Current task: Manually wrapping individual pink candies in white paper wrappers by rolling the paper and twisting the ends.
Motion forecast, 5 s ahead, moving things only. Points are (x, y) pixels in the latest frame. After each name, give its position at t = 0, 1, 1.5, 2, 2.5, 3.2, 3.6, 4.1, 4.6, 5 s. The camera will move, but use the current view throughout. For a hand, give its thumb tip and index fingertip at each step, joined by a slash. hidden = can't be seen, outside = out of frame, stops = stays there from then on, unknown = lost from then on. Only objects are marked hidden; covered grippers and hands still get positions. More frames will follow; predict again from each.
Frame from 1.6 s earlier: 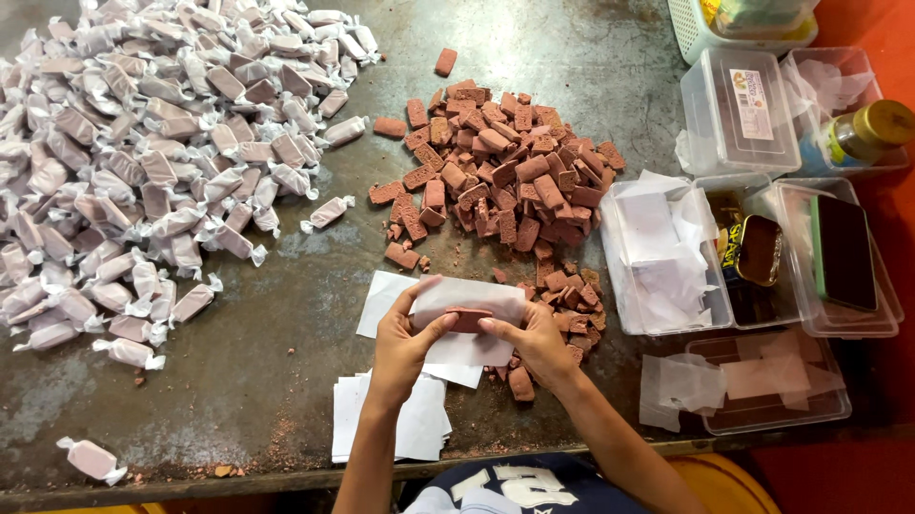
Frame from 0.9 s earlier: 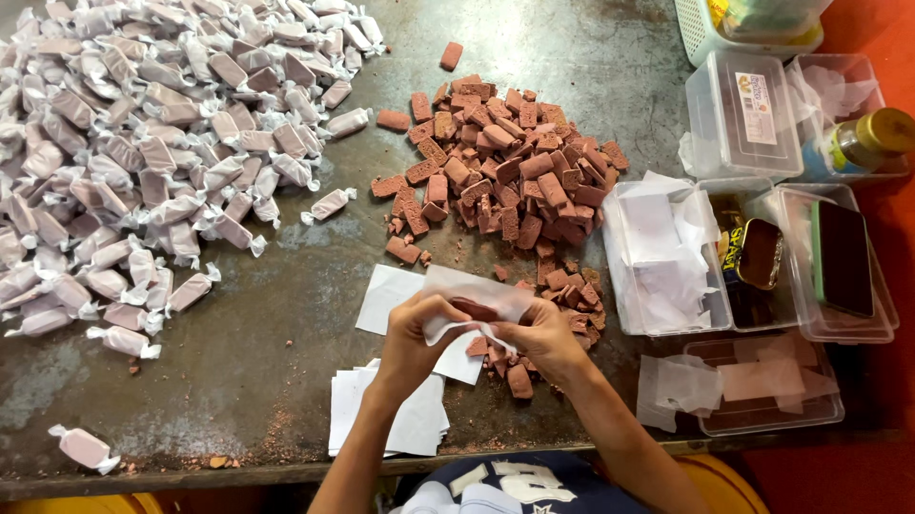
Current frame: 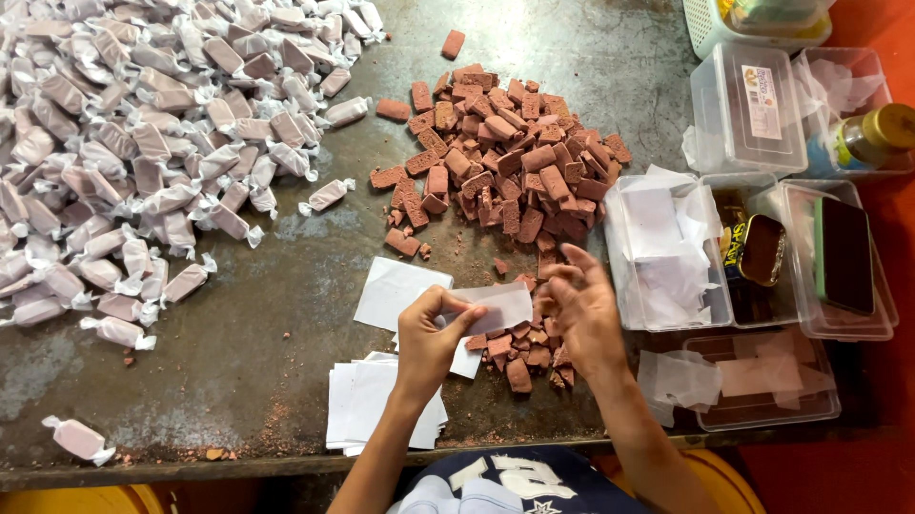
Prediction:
pink candy: (482, 311) (500, 325) (506, 321) (499, 336) (241, 254) hidden hidden hidden hidden hidden
white paper wrapper: (489, 308) (500, 325) (506, 321) (499, 336) (241, 254) hidden hidden hidden hidden hidden
pink candy: (402, 243) (402, 243) (402, 243) (402, 243) (402, 243) (489, 263) (493, 280) (460, 298) (468, 301) (471, 306)
white paper wrapper: (397, 293) (397, 293) (397, 293) (397, 293) (397, 293) (430, 294) (439, 292) (448, 280) (468, 283) (472, 300)
left hand: (487, 311)/(471, 315) (490, 334)/(489, 321) (480, 336)/(493, 332) (494, 353)/(473, 351) (282, 323)/(323, 277) (384, 293)/(390, 290) (404, 292)/(401, 292) (445, 303)/(425, 273) (449, 304)/(434, 274) (450, 304)/(432, 274)
right hand: (556, 279)/(563, 247) (509, 330)/(523, 323) (526, 307)/(534, 315) (512, 317)/(529, 319) (442, 264)/(444, 268) (497, 278)/(502, 267) (503, 288)/(499, 268) (463, 308)/(483, 260) (482, 298)/(484, 294) (487, 302)/(489, 293)

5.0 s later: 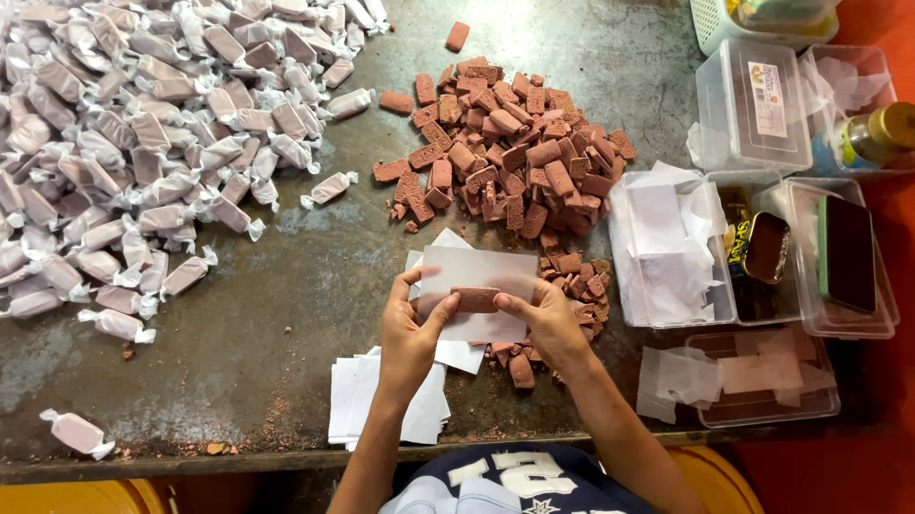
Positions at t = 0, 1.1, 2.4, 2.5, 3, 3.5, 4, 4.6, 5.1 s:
pink candy: (476, 300) (484, 304) (499, 314) (496, 314) (353, 225) hidden hidden hidden hidden
white paper wrapper: (478, 294) (487, 308) (500, 314) (497, 314) (353, 225) hidden hidden hidden hidden
white paper wrapper: hidden (447, 273) (447, 273) (447, 273) (447, 273) (447, 273) (411, 284) (445, 284) (384, 279)
left hand: (454, 298)/(437, 267) (476, 309)/(456, 314) (476, 331)/(479, 315) (479, 321)/(472, 336) (381, 306)/(368, 268) (425, 269)/(404, 231) (401, 294)/(388, 302) (421, 304)/(416, 304) (382, 301)/(387, 300)
right hand: (491, 296)/(493, 287) (480, 338)/(502, 309) (523, 305)/(533, 304) (525, 302)/(537, 302) (479, 271)/(481, 270) (459, 264)/(468, 250) (423, 235)/(414, 213) (497, 288)/(492, 275) (463, 322)/(486, 324)

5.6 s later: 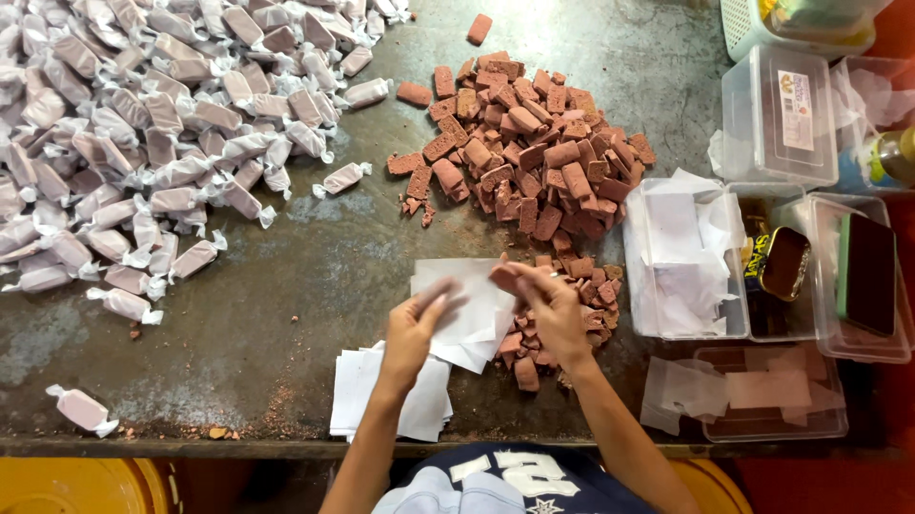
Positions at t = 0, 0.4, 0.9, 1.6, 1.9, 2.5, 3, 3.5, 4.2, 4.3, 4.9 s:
pink candy: (506, 280) (485, 298) (497, 302) (496, 315) (507, 308) (522, 332) (516, 340) (524, 355) hidden hidden hidden
white paper wrapper: (460, 298) (488, 305) (494, 306) (504, 316) (513, 308) (522, 331) (516, 339) (524, 355) hidden hidden hidden
pink candy: hidden hidden hidden hidden hidden (564, 243) (564, 243) (564, 243) (537, 230) (520, 258) (489, 294)
white paper wrapper: hidden hidden hidden (453, 298) (453, 298) (453, 298) (453, 298) (453, 298) (449, 301) (463, 297) (477, 282)
left hand: (445, 297)/(455, 278) (487, 308)/(484, 285) (488, 312)/(470, 265) (505, 330)/(500, 331) (504, 312)/(484, 316) (513, 345)/(513, 327) (490, 355)/(504, 329) (497, 370)/(506, 371) (425, 296)/(405, 295) (430, 288)/(416, 295) (475, 300)/(453, 260)
right hand: (521, 285)/(508, 269) (494, 303)/(495, 290) (500, 310)/(498, 300) (502, 324)/(504, 311) (509, 324)/(530, 322) (513, 340)/(523, 326) (534, 315)/(535, 318) (516, 337)/(517, 323) (539, 243)/(542, 234) (525, 269)/(525, 262) (497, 296)/(506, 283)

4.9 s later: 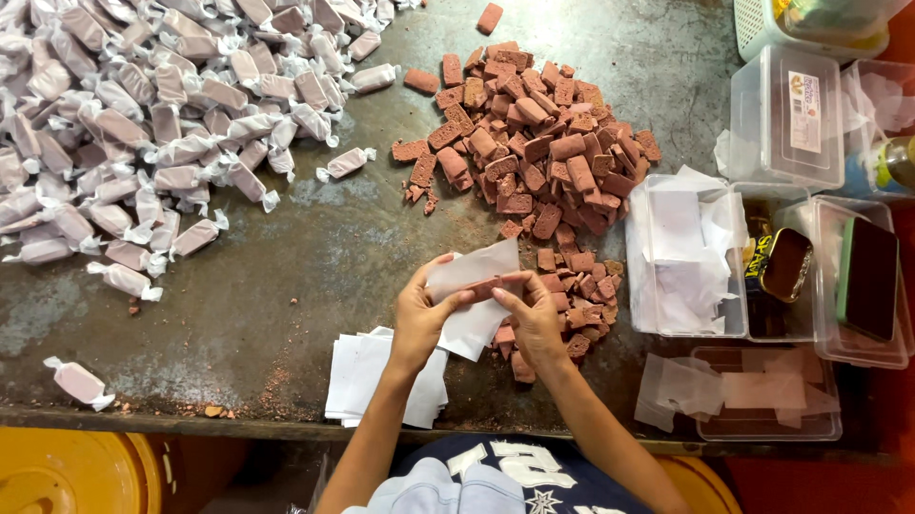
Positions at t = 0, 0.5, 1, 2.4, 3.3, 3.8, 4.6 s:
pink candy: (486, 288) (486, 303) (491, 307) (493, 324) (507, 330) (499, 315) (471, 314)
white paper wrapper: (475, 276) (489, 302) (496, 301) (505, 313) (514, 329) (501, 314) (475, 313)
left hand: (472, 294)/(451, 254) (481, 306)/(469, 259) (498, 322)/(490, 289) (491, 323)/(475, 329) (494, 325)/(489, 331) (489, 320)/(485, 309) (436, 312)/(455, 322)
right hand: (495, 291)/(504, 278) (497, 310)/(500, 298) (502, 312)/(495, 305) (499, 320)/(509, 273) (508, 334)/(509, 322) (513, 312)/(502, 305) (488, 289)/(489, 295)

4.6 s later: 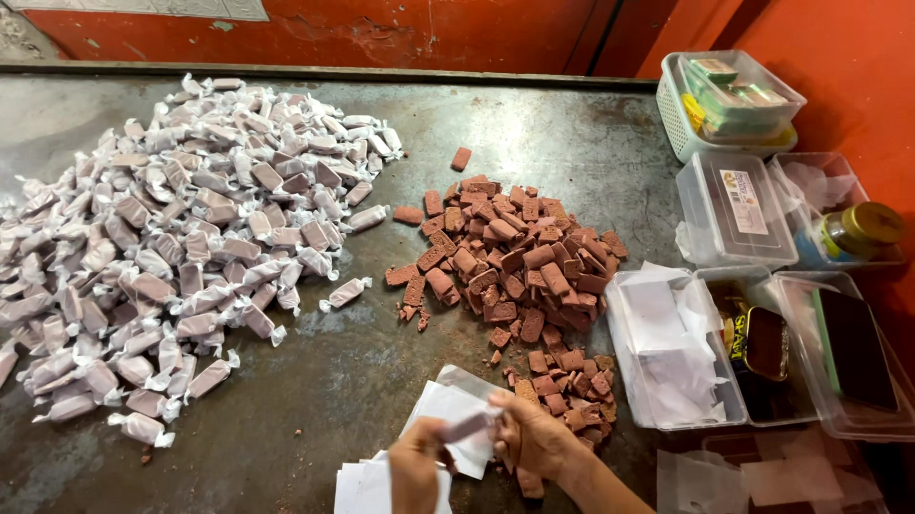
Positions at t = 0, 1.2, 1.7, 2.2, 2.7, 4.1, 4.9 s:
pink candy: hidden (502, 396) (506, 412) (503, 404) (503, 412) (498, 429) hidden
white paper wrapper: (469, 388) (483, 404) (487, 410) (502, 407) (497, 410) (498, 429) hidden
left hand: (436, 426)/(456, 434) (483, 403)/(482, 389) (497, 426)/(492, 401) (486, 405)/(489, 400) (431, 397)/(446, 377) (477, 428)/(470, 452) (405, 425)/(417, 416)
right hand: (485, 396)/(487, 401) (511, 393)/(516, 377) (511, 418)/(514, 413) (521, 403)/(516, 395) (518, 416)/(508, 403) (526, 420)/(534, 423) (532, 382)/(525, 351)

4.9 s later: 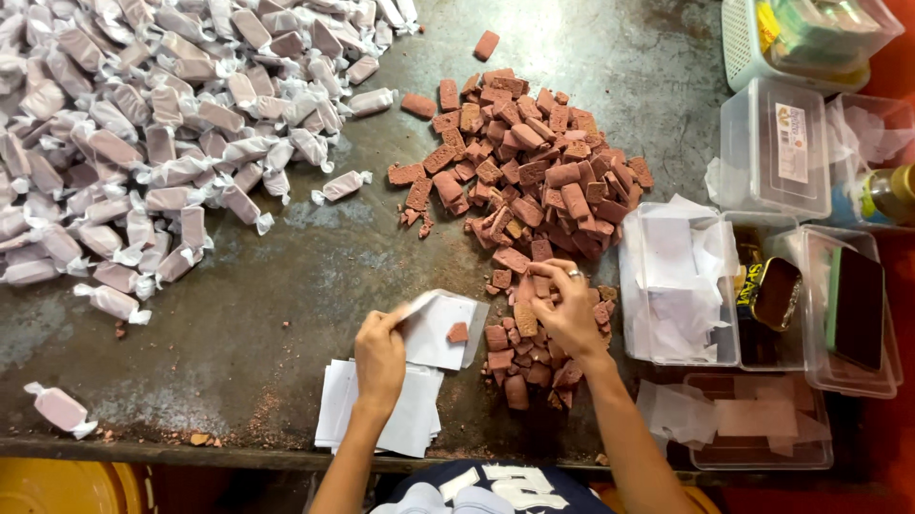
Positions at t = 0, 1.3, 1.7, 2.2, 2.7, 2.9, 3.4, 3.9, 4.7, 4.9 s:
pink candy: (510, 260) (494, 317) (495, 325) (501, 326) (514, 356) (512, 356) (498, 348) (371, 59) (392, 67) (392, 67)
white paper wrapper: (440, 327) (487, 314) (498, 322) (509, 325) (514, 356) (512, 356) (499, 348) (371, 59) (392, 67) (392, 67)
pink candy: (542, 251) (542, 251) (542, 251) (542, 251) (542, 251) (542, 251) (542, 251) (540, 256) (543, 283) (535, 291)
left hand: (396, 328)/(408, 321) (475, 312)/(453, 285) (482, 317)/(463, 282) (484, 323)/(468, 339) (518, 383)/(512, 356) (487, 363)/(492, 346) (470, 340)/(464, 362) (427, 323)/(412, 272) (431, 301)/(438, 306) (424, 291)/(430, 294)
right hand: (531, 301)/(529, 269) (507, 318)/(519, 301) (512, 324)/(510, 319) (539, 381)/(532, 288) (520, 373)/(527, 354) (518, 366)/(522, 360) (527, 341)/(539, 346) (527, 274)/(535, 257) (561, 293)/(551, 278) (539, 303)/(538, 290)

